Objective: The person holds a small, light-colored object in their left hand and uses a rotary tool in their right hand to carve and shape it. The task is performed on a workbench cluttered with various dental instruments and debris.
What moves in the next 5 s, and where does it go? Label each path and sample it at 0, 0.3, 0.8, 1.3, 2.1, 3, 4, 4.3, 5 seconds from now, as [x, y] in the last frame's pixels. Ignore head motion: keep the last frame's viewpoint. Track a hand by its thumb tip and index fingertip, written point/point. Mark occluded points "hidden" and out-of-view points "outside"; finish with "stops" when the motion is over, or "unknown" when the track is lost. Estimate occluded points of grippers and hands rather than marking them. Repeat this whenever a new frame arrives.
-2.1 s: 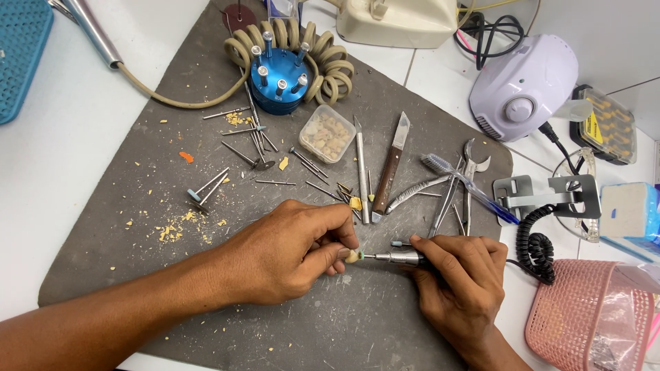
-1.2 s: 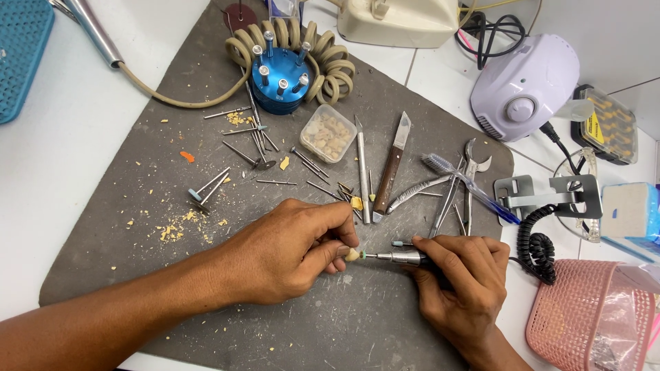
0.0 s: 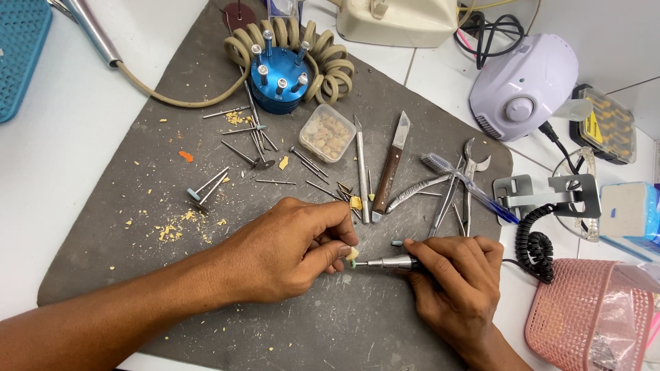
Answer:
right hand: [414, 252]/[407, 244] [415, 250]/[410, 243] [412, 251]/[410, 243] [411, 250]/[412, 240] [401, 253]/[410, 239] [409, 248]/[413, 237] [401, 253]/[407, 241] stops

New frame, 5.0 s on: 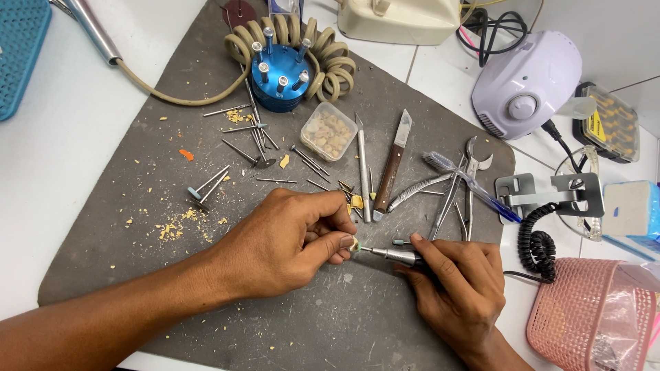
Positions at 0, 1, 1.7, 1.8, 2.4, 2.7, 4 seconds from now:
left hand: [345, 238]/[346, 243] [347, 239]/[348, 239] [347, 241]/[350, 246] [345, 239]/[351, 243] [347, 248]/[370, 245] [350, 246]/[357, 237] [342, 248]/[346, 252]

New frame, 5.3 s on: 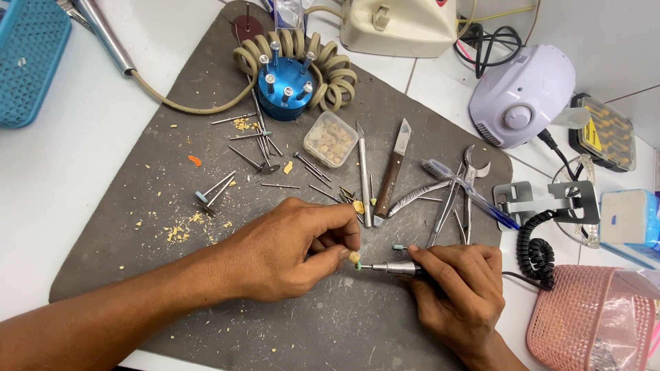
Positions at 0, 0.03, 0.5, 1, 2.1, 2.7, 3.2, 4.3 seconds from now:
small cream-colored tooth model: [354, 258] [355, 259] [355, 271] [354, 273] [353, 272] [356, 269] [350, 267] [351, 262]
left hand: [341, 254]/[350, 254] [340, 255]/[351, 255] [340, 260]/[351, 265] [341, 262]/[349, 269] [339, 260]/[348, 266] [342, 265]/[352, 264] [342, 270]/[345, 269] [345, 260]/[335, 264]
right hand: [411, 258]/[412, 252] [412, 259]/[412, 252] [424, 264]/[413, 255] [421, 265]/[413, 258] [419, 265]/[412, 257] [423, 261]/[415, 255] [412, 259]/[410, 253] [417, 257]/[408, 252]

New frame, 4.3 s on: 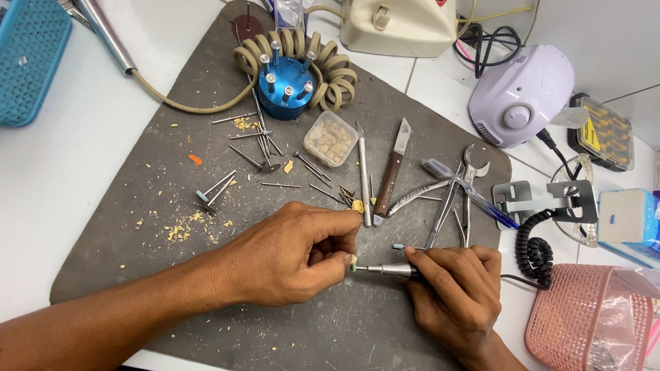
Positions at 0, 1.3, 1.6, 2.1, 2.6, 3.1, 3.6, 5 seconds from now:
right hand: [417, 256]/[408, 251] [408, 257]/[410, 250] stops

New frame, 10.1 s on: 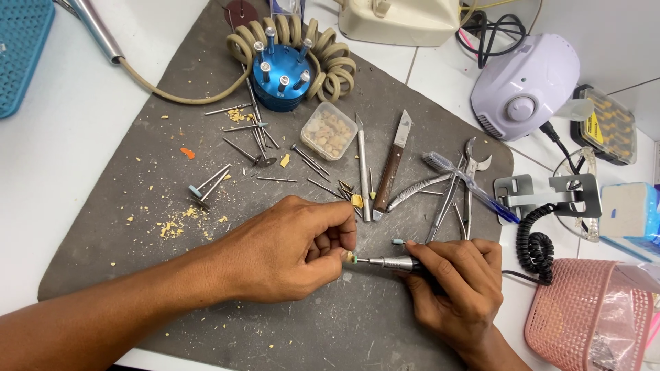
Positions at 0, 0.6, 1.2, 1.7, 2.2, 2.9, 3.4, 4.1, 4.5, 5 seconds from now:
small cream-colored tooth model: [349, 257] [348, 257] [348, 255] [347, 259] [346, 265] stops
left hand: [341, 256]/[342, 257] [339, 254]/[345, 253] [337, 250]/[344, 255] [336, 253]/[350, 254] [340, 258]/[354, 259] stops
right hand: [404, 255]/[410, 245] [400, 256]/[410, 245] [405, 258]/[408, 247] [411, 258]/[406, 251] [426, 253]/[411, 245] [423, 252]/[408, 244] stops

